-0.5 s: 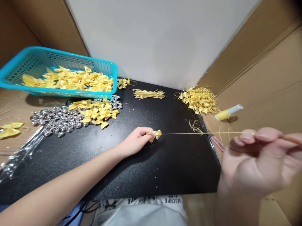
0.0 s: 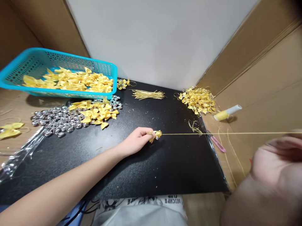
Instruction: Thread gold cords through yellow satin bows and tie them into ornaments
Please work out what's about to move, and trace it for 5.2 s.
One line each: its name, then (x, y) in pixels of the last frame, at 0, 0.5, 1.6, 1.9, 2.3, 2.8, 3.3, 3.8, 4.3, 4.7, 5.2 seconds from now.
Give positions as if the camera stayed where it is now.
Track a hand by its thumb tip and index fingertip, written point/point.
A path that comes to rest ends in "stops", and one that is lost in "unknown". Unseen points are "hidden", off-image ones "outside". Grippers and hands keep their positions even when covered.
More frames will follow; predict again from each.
yellow satin bow with gold loop: (157, 134) (157, 133) (158, 136) (157, 135) (157, 136) (158, 136) (158, 136) (162, 137) (161, 141) stops
gold cord with needle: (200, 134) (199, 136) (157, 150) (157, 151) (156, 151) (157, 151) (157, 152) (157, 151) (159, 153) stops
left hand: (116, 137)/(110, 144) (118, 135)/(114, 144) (123, 142)/(122, 149) (125, 144)/(123, 149) (125, 144)/(122, 150) (125, 144)/(123, 150) (126, 144)/(123, 151) (124, 144)/(122, 141) (118, 142)/(123, 141) (120, 142)/(119, 144) (120, 146)/(118, 147)

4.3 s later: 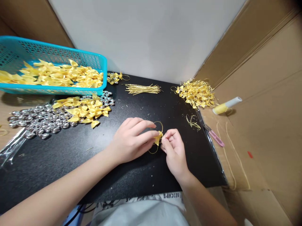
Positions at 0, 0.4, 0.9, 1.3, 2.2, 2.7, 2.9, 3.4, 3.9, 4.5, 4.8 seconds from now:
yellow satin bow with gold loop: (159, 137) (158, 139) (158, 139) (158, 139) (158, 139) (158, 138) (159, 136) (158, 136) (157, 135) (156, 132) (154, 130)
left hand: (113, 140)/(118, 138) (115, 140)/(115, 141) (115, 144)/(113, 145) (114, 141)/(112, 145) (115, 141)/(114, 146) (115, 139)/(114, 145) (115, 140)/(114, 142) (113, 138)/(113, 141) (114, 137)/(113, 141) (112, 135)/(112, 139) (111, 133)/(110, 136)
right hand: (124, 138)/(127, 141) (125, 140)/(128, 142) (125, 143)/(126, 145) (127, 143)/(127, 144) (127, 146)/(125, 150) (125, 144)/(127, 146) (126, 141)/(128, 145) (125, 140)/(128, 144) (123, 140)/(127, 143) (118, 144)/(123, 140) (117, 144)/(116, 146)

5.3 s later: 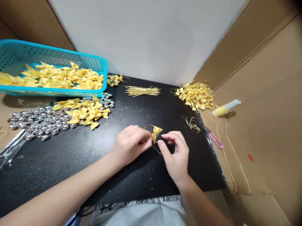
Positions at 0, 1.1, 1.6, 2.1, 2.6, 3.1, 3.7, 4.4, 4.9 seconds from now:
gold cord with needle: (156, 149) (156, 143) (168, 122) (157, 142) (154, 143) (170, 117) (175, 116) (175, 117) (173, 119)
left hand: (112, 137)/(112, 142) (112, 136)/(106, 141) (109, 135)/(105, 140) (107, 133)/(105, 136) (108, 133)/(105, 137) (111, 137)/(106, 142) (111, 139)/(106, 142) (111, 138)/(110, 138) (109, 134)/(107, 136)
right hand: (123, 143)/(122, 142) (123, 125)/(121, 128) (151, 104)/(151, 107) (126, 130)/(126, 131) (127, 126)/(127, 128) (152, 94)/(153, 96) (180, 79)/(177, 80) (175, 89)/(176, 87) (164, 100)/(163, 99)

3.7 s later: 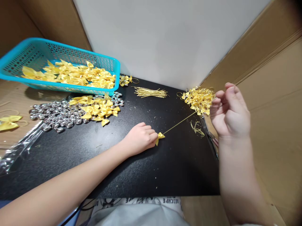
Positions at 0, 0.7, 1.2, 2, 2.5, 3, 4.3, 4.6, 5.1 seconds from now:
yellow satin bow with gold loop: (159, 137) (160, 135) (159, 135) (162, 136) (164, 139) (164, 139) (167, 143) stops
gold cord with needle: (183, 121) (183, 122) (181, 124) (174, 113) (178, 116) (182, 119) (190, 123) stops
left hand: (117, 139)/(112, 142) (117, 138)/(116, 138) (116, 135)/(113, 136) (125, 139)/(122, 138) (125, 141)/(124, 142) (126, 140)/(124, 143) (127, 142)/(123, 145) stops
right hand: (190, 87)/(187, 88) (185, 96)/(186, 95) (174, 105)/(173, 105) (165, 87)/(159, 91) (171, 78)/(167, 85) (176, 86)/(170, 90) (197, 81)/(196, 85) (197, 82)/(199, 85) (201, 82)/(203, 85)

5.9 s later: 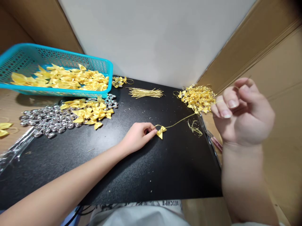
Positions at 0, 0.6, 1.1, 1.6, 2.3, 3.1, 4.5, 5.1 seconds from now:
yellow satin bow with gold loop: (161, 132) (161, 132) (163, 133) (163, 132) (162, 132) (169, 140) (172, 146) (172, 146)
gold cord with needle: (186, 117) (188, 120) (189, 125) (187, 131) (193, 140) (207, 124) (216, 129) (211, 129)
left hand: (119, 133)/(116, 138) (119, 131)/(116, 134) (117, 134)/(117, 132) (124, 143)/(126, 136) (121, 132)/(119, 131) (123, 136)/(123, 136) (125, 142)/(128, 144) (125, 143)/(128, 144)
right hand: (200, 88)/(202, 87) (203, 93)/(204, 93) (203, 95)/(203, 96) (208, 118)/(207, 120) (222, 139)/(218, 139) (214, 92)/(211, 93) (228, 84)/(226, 88) (231, 83)/(237, 84)

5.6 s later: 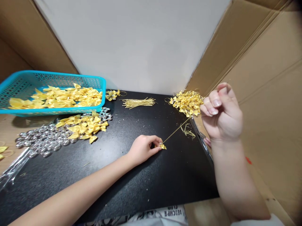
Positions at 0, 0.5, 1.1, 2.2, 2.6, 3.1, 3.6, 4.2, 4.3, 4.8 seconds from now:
yellow satin bow with gold loop: (163, 146) (159, 147) (135, 128) (141, 135) (146, 134) (145, 136) (144, 138) stops
gold cord with needle: (180, 126) (175, 128) (150, 133) (149, 134) (148, 133) (147, 135) (149, 141) (149, 139) (150, 136) (154, 133)
left hand: (121, 149)/(123, 147) (120, 139)/(121, 134) (95, 123)/(101, 122) (110, 140)/(110, 150) (107, 136)/(108, 144) (109, 140)/(108, 149) (105, 133)/(106, 141) (109, 142)/(109, 144) (108, 142)/(107, 144) (107, 145)/(106, 140)
right hand: (181, 89)/(184, 90) (168, 92)/(162, 97) (118, 138)/(115, 139) (113, 133)/(113, 132) (114, 138)/(110, 139) (110, 140)/(106, 139) (113, 138)/(113, 140) (117, 138)/(118, 143) (119, 136)/(122, 140) (124, 132)/(126, 136)

